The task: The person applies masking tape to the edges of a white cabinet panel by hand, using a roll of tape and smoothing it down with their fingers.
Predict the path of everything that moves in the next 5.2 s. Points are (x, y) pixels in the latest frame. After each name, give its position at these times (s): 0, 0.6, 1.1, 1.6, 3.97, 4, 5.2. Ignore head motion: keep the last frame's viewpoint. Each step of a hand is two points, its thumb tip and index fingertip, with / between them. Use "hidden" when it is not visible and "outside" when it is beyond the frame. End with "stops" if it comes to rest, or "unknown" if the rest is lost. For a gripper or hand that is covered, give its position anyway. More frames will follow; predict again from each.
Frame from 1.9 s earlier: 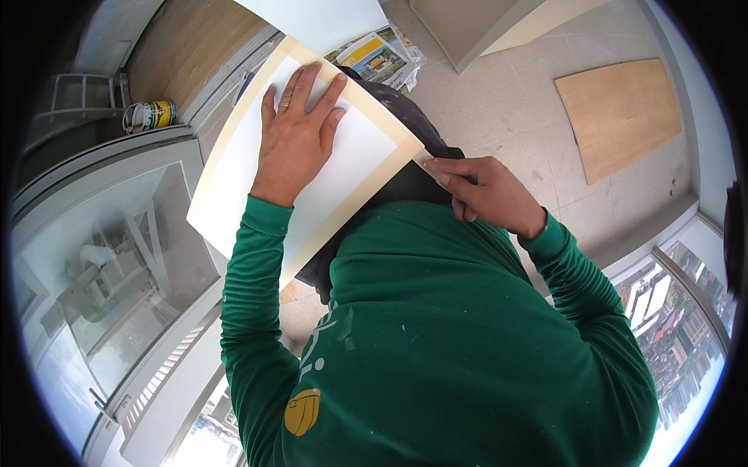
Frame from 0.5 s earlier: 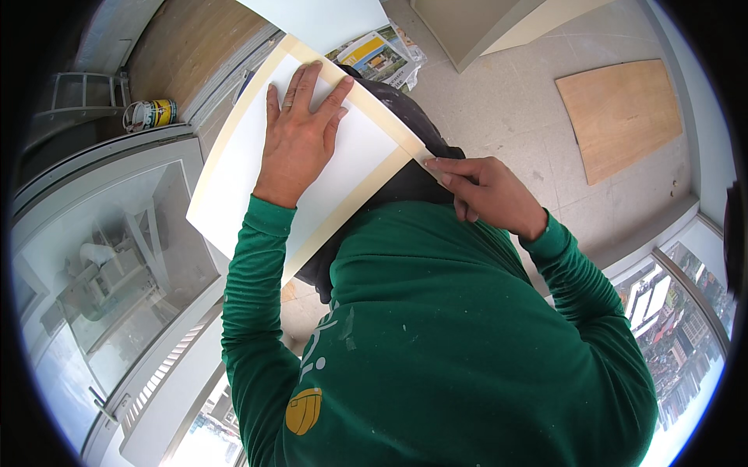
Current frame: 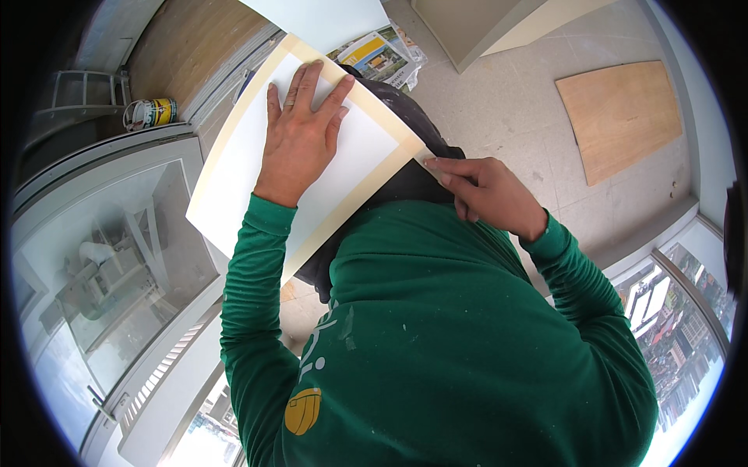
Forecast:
left hand: (339, 111)/(351, 78) (346, 119)/(363, 86) (375, 138)/(366, 91) (373, 139)/(371, 96) (395, 171)/(396, 125) (398, 174)/(397, 125) (400, 172)/(423, 147)

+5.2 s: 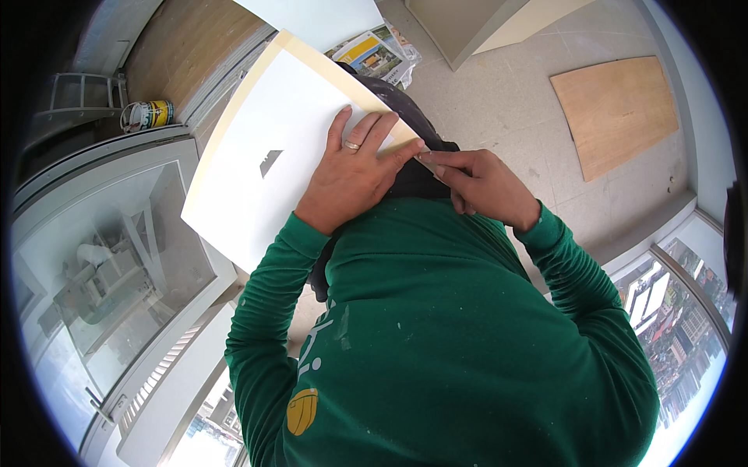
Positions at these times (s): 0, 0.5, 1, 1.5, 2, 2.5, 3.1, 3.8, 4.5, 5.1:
small metal utility blade: (271, 161) (271, 161) (271, 161) (271, 161) (277, 156) (401, 140) (421, 136) stops
roll of masking tape: hidden hidden hidden hidden hidden hidden (456, 182) (457, 182) (452, 177) (497, 101)
left hand: (395, 167)/(418, 141) (375, 134)/(375, 95) (313, 70)/(294, 39) (262, 132)/(255, 122) (272, 162)/(264, 156) (392, 144)/(389, 131) (410, 138)/(400, 136) stops
right hand: (438, 170)/(422, 160) (439, 168)/(423, 160) (442, 165)/(425, 157) (446, 165)/(426, 157) (441, 167)/(426, 160) (440, 167)/(423, 159) (443, 172)/(434, 161) (443, 176)/(439, 159) (440, 175)/(440, 161) (523, 74)/(514, 75)

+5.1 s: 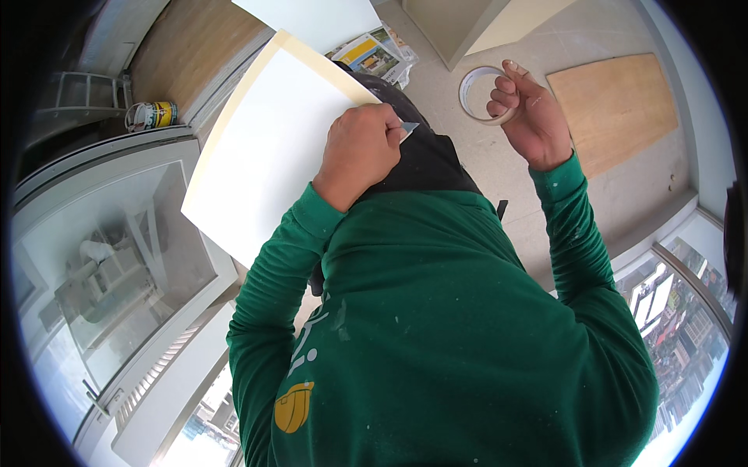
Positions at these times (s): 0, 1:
small metal utility blade: (408, 127) (294, 105)
roll of masking tape: (487, 95) (430, 126)
left hand: (400, 130)/(393, 128) (292, 110)/(293, 108)
right hand: (512, 67)/(503, 69) (406, 136)/(407, 118)

